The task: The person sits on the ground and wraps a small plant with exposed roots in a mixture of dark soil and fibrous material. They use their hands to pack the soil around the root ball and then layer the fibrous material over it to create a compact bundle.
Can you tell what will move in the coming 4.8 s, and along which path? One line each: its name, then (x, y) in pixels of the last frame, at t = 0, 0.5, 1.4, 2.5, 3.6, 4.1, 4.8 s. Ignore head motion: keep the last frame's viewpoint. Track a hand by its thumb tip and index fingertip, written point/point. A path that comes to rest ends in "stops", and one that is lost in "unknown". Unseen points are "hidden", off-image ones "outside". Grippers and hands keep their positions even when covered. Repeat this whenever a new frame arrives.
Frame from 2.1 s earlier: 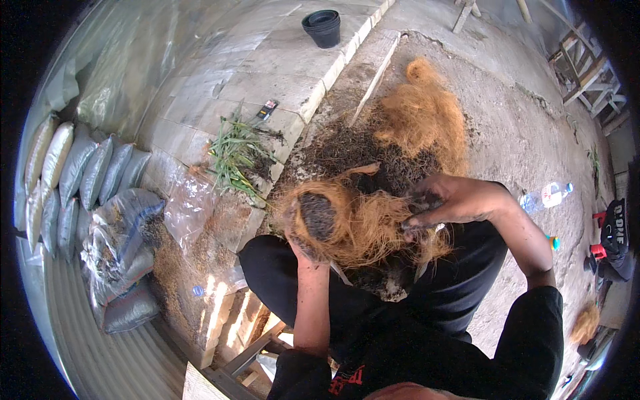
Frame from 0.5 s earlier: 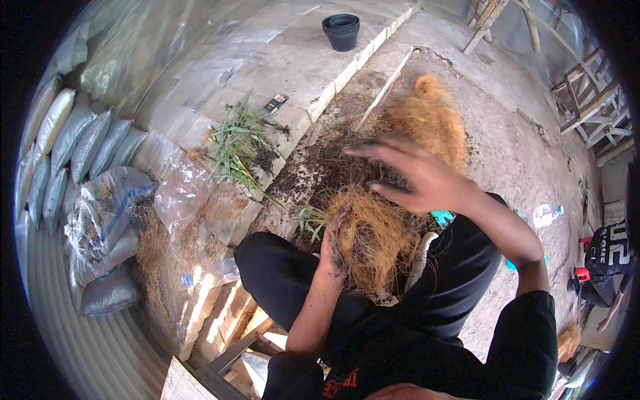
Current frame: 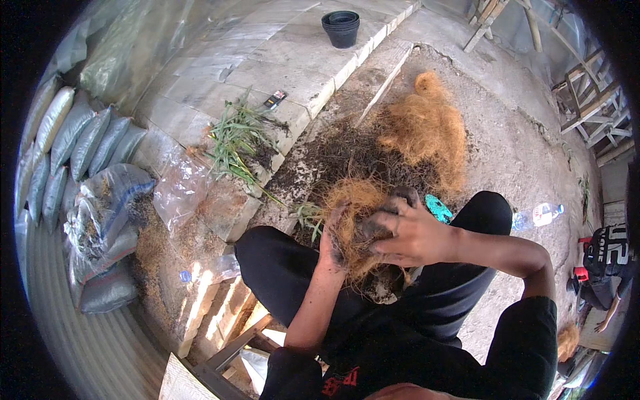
small plant with coconut-fiber-wrapped root ball: (356, 225) (359, 231) (395, 188) (340, 210) (358, 264) (380, 236) (364, 221)
left hand: (337, 206)/(358, 198) (344, 213)/(346, 200) (351, 258)/(332, 186) (318, 218)/(325, 191) (352, 220)/(379, 206) (375, 267)/(374, 222) (374, 248)/(354, 210)
right hand: (387, 261)/(375, 247) (367, 259)/(359, 202) (405, 204)/(410, 162) (424, 137)/(414, 139) (407, 204)/(395, 191) (389, 195)/(382, 169) (392, 198)/(397, 186)

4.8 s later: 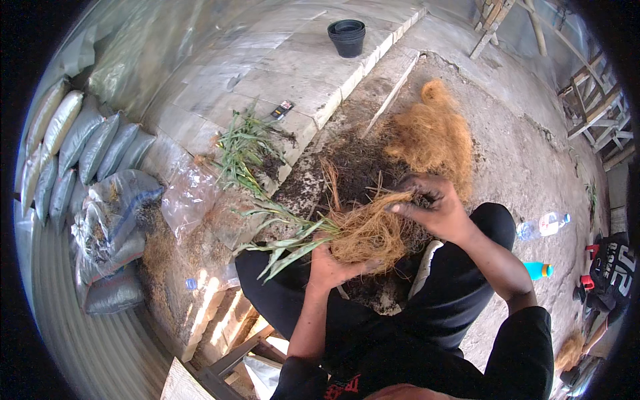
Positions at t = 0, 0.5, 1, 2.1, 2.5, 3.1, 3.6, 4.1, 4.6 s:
small plant with coconut-fiber-wrapped root ball: (366, 235) (341, 225) (335, 227) (365, 244) (354, 236) (340, 247) (356, 244) (361, 251) (362, 249)
left hand: (376, 262)/(357, 223) (350, 240)/(315, 218) (331, 233)/(301, 222) (362, 254)/(355, 222) (370, 244)/(355, 217) (360, 240)/(346, 224) (370, 249)/(359, 229) (366, 271)/(346, 225) (369, 268)/(345, 225)
right hand: (394, 213)/(399, 201) (385, 264)/(370, 252) (383, 293)/(362, 286) (392, 270)/(369, 209) (375, 237)/(379, 217) (355, 259)/(361, 244) (355, 180)/(363, 173) (356, 206)/(361, 178) (354, 210)/(342, 167)

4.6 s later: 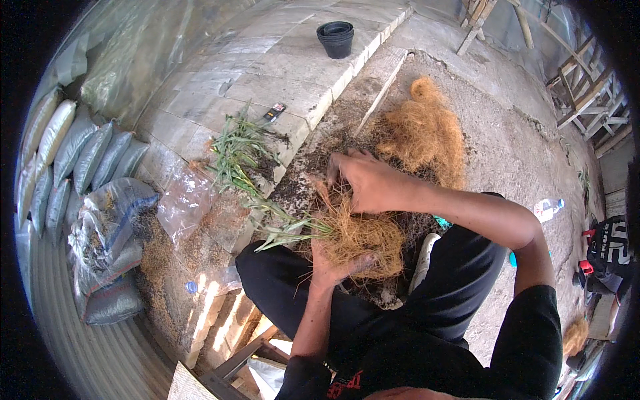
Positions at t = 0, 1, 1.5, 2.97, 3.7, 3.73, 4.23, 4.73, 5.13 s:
small plant with coconut-fiber-wrapped root ball: (362, 240) (359, 243) (350, 232) (314, 216) (331, 229) (332, 229) (354, 225) (360, 216) (363, 215)
left hand: (370, 258)/(344, 217) (374, 255)/(347, 219) (345, 241)/(327, 210) (276, 210)/(295, 189) (294, 223)/(307, 204) (295, 224)/(307, 203) (360, 221)/(347, 203) (344, 217)/(337, 198) (339, 210)/(334, 200)
right hand: (352, 202)/(339, 161) (343, 220)/(328, 180) (375, 233)/(366, 172) (368, 252)/(358, 230) (425, 127)/(430, 106) (432, 118)/(444, 92) (367, 266)/(361, 178) (367, 245)/(357, 192) (366, 237)/(366, 187)

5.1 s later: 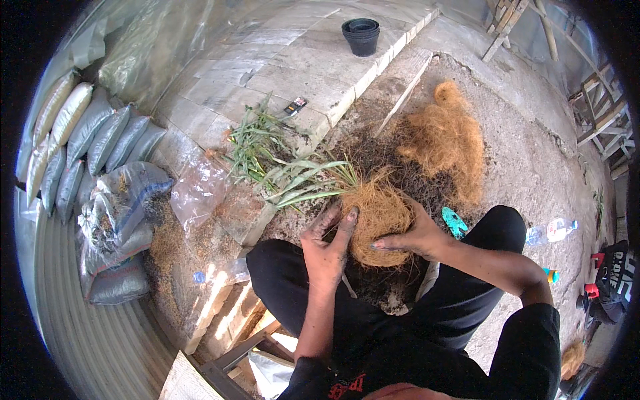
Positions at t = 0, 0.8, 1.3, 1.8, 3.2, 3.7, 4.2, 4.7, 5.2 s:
small plant with coconut-fiber-wrapped root ball: (377, 223) (374, 210) (378, 207) (368, 231) (406, 251) (389, 232) (380, 221) (391, 230) (394, 194)
left hand: (353, 216)/(348, 205) (403, 234)/(374, 207) (320, 216)/(328, 207) (366, 222)/(350, 203) (366, 208)/(350, 174) (345, 216)/(317, 185) (330, 228)/(313, 203) (364, 215)/(351, 194) (387, 212)/(368, 189)
right hand: (378, 247)/(382, 193) (380, 236)/(384, 196) (371, 243)/(387, 185) (370, 268)/(376, 210) (431, 252)/(372, 208) (418, 255)/(381, 191) (400, 255)/(381, 169) (400, 256)/(373, 198) (388, 226)/(395, 171)

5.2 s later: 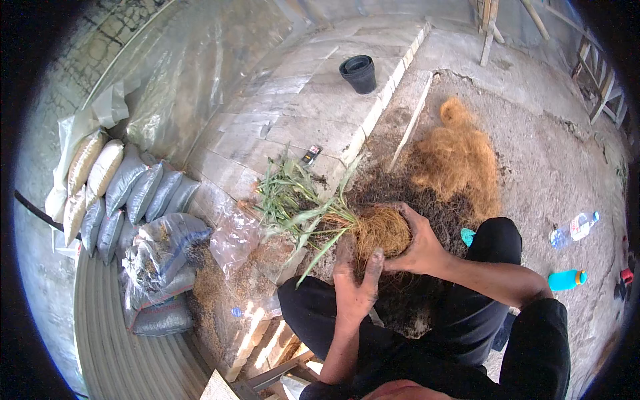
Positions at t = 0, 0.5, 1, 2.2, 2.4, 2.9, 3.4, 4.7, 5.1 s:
small plant with coconut-fiber-wrapped root ball: (381, 234) (373, 238) (285, 191) (298, 210) (319, 217) (406, 259) (394, 270) (410, 266) (399, 244)
left hand: (374, 251)/(359, 232) (361, 222)/(364, 212) (254, 192)/(278, 164) (268, 219)/(283, 193) (311, 219)/(300, 199) (412, 267)/(390, 233) (374, 264)/(358, 225) (391, 285)/(391, 227) (392, 253)/(380, 219)
right hand: (377, 262)/(381, 214) (371, 257)/(375, 205) (338, 157)/(334, 99) (336, 170)/(328, 163) (385, 185)/(356, 199) (431, 229)/(398, 231) (419, 234)/(386, 235) (440, 229)/(404, 231) (435, 219)/(401, 219)

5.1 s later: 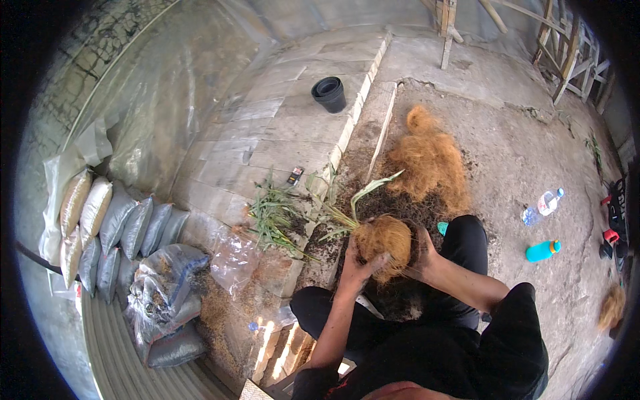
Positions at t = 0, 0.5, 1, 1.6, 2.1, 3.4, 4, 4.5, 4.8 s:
small plant with coconut-fiber-wrapped root ball: (383, 245) (328, 226) (343, 241) (340, 248) (342, 246) (325, 248) (330, 248) stops
left hand: (379, 253)/(365, 229) (306, 220)/(326, 207) (324, 238)/(337, 223) (321, 240)/(337, 227) (319, 242)/(336, 227) (306, 249)/(321, 232) (310, 246)/(317, 232) (343, 251)/(319, 245) (338, 251)/(315, 246)
right hand: (408, 222)/(382, 226) (361, 213)/(373, 188) (344, 253)/(333, 240) (352, 270)/(331, 253) (352, 271)/(335, 251) (351, 282)/(321, 249) (354, 214)/(343, 219) (356, 241)/(355, 236) (346, 241)/(346, 235)

